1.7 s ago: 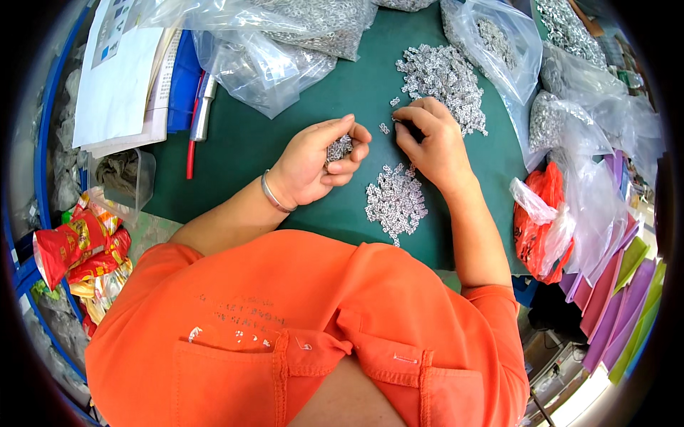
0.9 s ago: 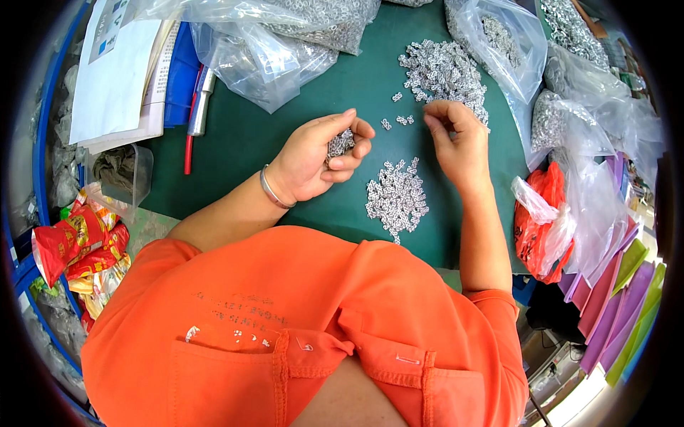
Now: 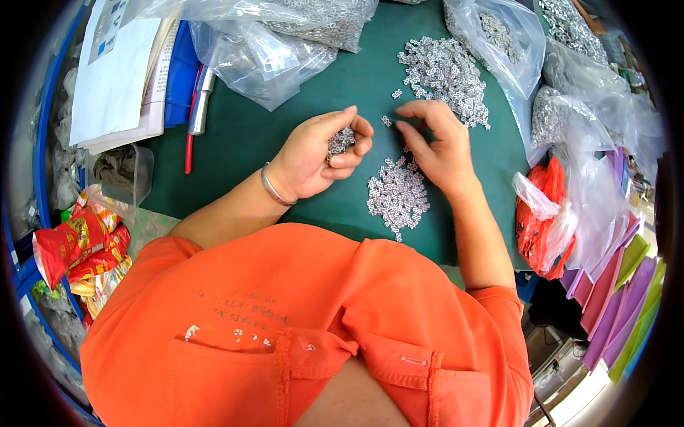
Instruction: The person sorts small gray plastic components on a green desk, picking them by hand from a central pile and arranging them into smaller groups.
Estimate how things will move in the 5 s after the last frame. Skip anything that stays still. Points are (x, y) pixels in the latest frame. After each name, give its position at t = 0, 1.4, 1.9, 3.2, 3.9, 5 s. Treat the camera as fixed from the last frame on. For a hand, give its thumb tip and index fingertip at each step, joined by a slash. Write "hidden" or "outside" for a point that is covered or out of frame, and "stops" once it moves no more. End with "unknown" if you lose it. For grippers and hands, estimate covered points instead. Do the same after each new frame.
right hand: (402, 127)/(403, 115) (406, 104)/(398, 83) (441, 125)/(443, 96) (413, 135)/(418, 128) (407, 128)/(411, 122) (419, 132)/(425, 122)

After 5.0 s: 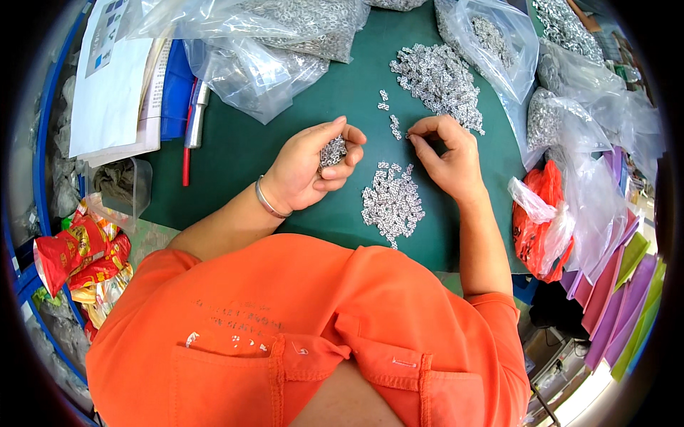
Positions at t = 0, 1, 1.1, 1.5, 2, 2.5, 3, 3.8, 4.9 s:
right hand: (412, 139)/(418, 130) (424, 123)/(419, 112) (434, 126)/(423, 112) (431, 152)/(413, 138) (388, 138)/(388, 128) (405, 108)/(391, 95) (409, 166)/(388, 158) (423, 126)/(425, 104) (439, 127)/(434, 117)

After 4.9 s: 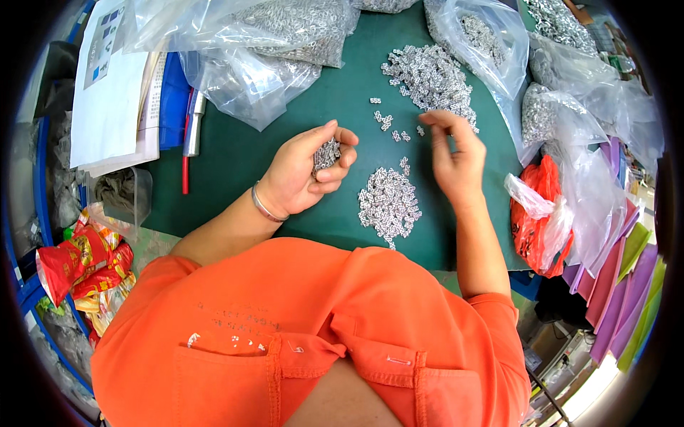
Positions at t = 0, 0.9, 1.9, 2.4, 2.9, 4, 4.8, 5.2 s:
right hand: (432, 127)/(426, 117) (420, 154)/(423, 144) (398, 137)/(393, 131) (402, 135)/(404, 127) (417, 158)/(399, 149) (394, 134)/(395, 129) (379, 156)/(379, 148) (387, 137)/(387, 130)

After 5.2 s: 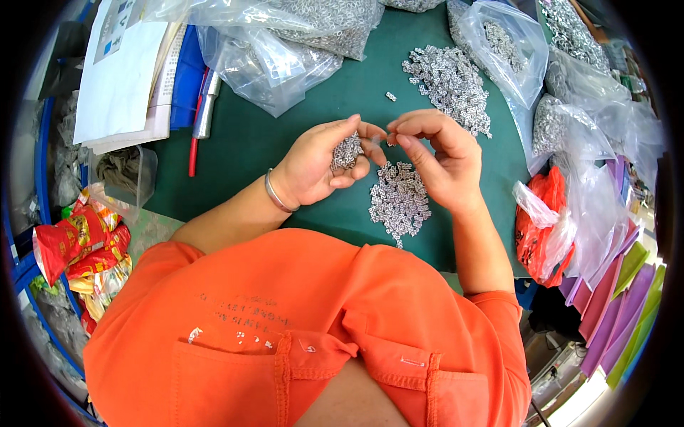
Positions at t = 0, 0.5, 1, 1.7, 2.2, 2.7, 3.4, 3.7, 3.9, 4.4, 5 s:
right hand: (405, 134)/(406, 127) (397, 109)/(394, 99) (402, 105)/(386, 84) (444, 127)/(438, 107) (419, 141)/(419, 133) (433, 137)/(435, 126) (427, 158)/(409, 145) (413, 130)/(411, 121) (414, 128)/(413, 117) (438, 139)/(421, 118) (407, 139)/(394, 127)

